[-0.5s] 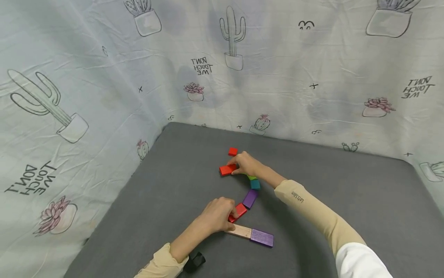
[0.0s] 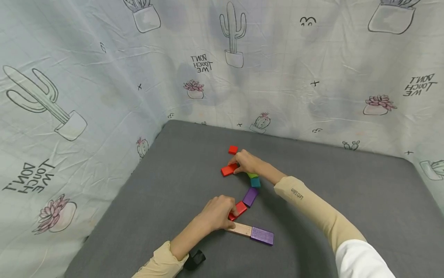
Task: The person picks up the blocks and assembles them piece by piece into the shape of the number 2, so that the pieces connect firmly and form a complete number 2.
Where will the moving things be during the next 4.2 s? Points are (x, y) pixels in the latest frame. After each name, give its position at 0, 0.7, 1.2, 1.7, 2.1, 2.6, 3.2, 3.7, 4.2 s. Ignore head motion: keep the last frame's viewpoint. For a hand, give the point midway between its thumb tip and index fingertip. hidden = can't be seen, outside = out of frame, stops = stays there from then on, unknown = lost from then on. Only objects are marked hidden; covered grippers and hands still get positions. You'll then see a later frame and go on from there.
small red cube block: (233, 150) (233, 149) (232, 149) (239, 137) (233, 129) (218, 143) (216, 170) (219, 178) (220, 176)
right hand: (228, 171) (230, 154) (229, 150) (236, 136) (230, 129) (214, 144) (213, 171) (215, 180) (216, 179)

